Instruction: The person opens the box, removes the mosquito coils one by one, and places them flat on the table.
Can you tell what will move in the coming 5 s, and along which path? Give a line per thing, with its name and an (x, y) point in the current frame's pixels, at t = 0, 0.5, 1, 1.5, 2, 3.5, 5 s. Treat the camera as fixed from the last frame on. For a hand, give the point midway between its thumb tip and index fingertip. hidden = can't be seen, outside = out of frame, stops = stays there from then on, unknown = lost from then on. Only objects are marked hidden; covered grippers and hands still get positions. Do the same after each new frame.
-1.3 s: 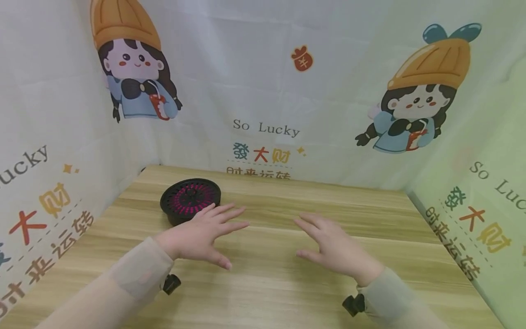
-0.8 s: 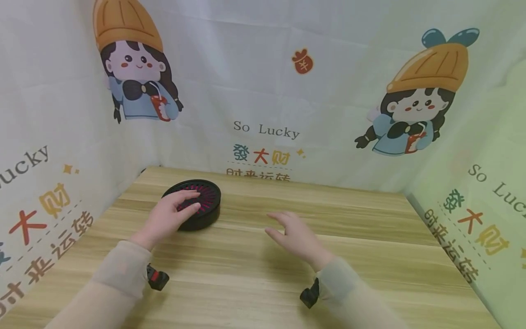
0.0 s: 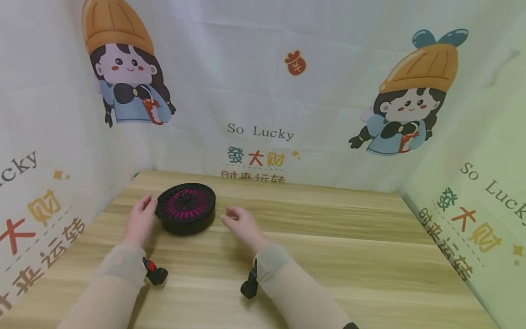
round black box: (187, 213) (186, 213) (189, 214) (212, 216) (239, 219) (268, 234) (268, 237)
black slotted lid: (186, 202) (185, 203) (188, 203) (212, 205) (239, 208) (268, 222) (269, 226)
left hand: (155, 193) (157, 196) (161, 195) (186, 198) (212, 204) (236, 218) (259, 214)
right hand: (221, 208) (213, 208) (213, 205) (235, 205) (259, 207) (286, 222) (285, 230)

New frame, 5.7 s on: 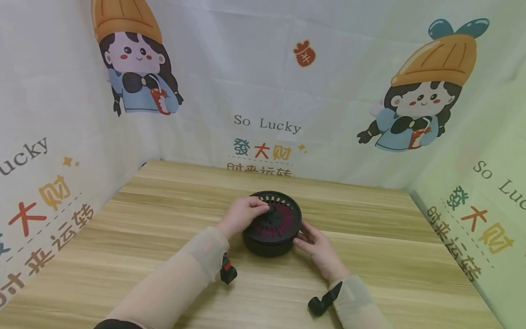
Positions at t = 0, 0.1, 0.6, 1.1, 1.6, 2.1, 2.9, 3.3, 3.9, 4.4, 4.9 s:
black slotted lid: (272, 216) (268, 212) (217, 195) (200, 207) (198, 212) (198, 217) stops
left hand: (262, 205) (258, 201) (211, 188) (195, 197) (194, 202) (194, 207) (207, 193) (228, 207) (242, 219) stops

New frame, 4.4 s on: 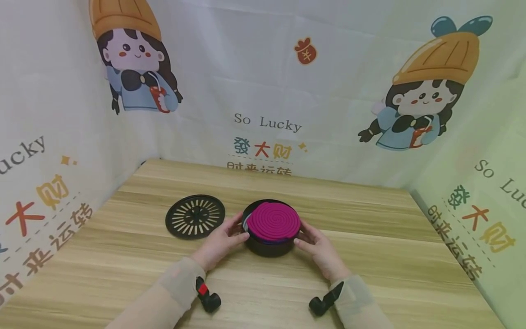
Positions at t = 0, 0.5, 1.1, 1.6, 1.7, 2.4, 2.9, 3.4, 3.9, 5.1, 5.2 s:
right hand: (287, 225) (288, 220) (282, 211) (281, 211) (281, 211) (278, 212) (278, 212) (278, 212) (279, 211) (281, 205) (280, 207)

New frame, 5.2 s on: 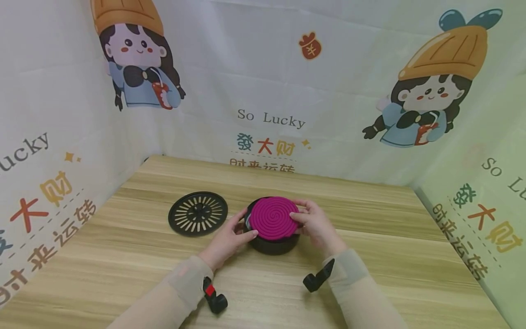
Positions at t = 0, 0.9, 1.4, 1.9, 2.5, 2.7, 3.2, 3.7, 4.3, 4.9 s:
pink mosquito coil: (275, 218) (275, 218) (276, 217) (293, 205) (323, 196) (324, 198) (324, 205) (323, 210) stops
right hand: (283, 204) (284, 208) (286, 206) (301, 199) (326, 193) (328, 195) (326, 201) (324, 205) (324, 208) (328, 209)

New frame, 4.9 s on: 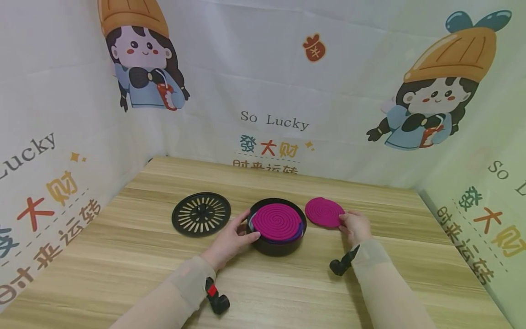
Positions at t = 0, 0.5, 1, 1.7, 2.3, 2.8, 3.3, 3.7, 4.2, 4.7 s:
right hand: (332, 210) (328, 209) (331, 209) (309, 201) (288, 206) (284, 207) stops

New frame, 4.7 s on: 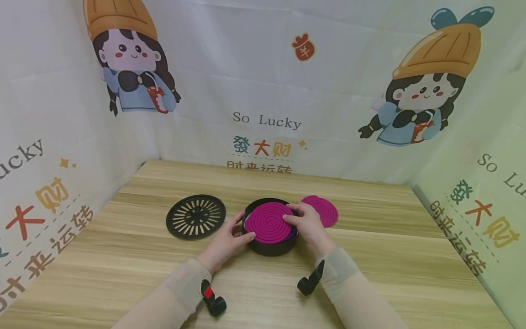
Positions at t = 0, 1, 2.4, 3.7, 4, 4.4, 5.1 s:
pink mosquito coil: (269, 222) (269, 221) (273, 217) (332, 207) (344, 209) (357, 214) (361, 218)
right hand: (277, 208) (277, 204) (281, 203) (335, 201) (348, 206) (359, 213) (363, 216)

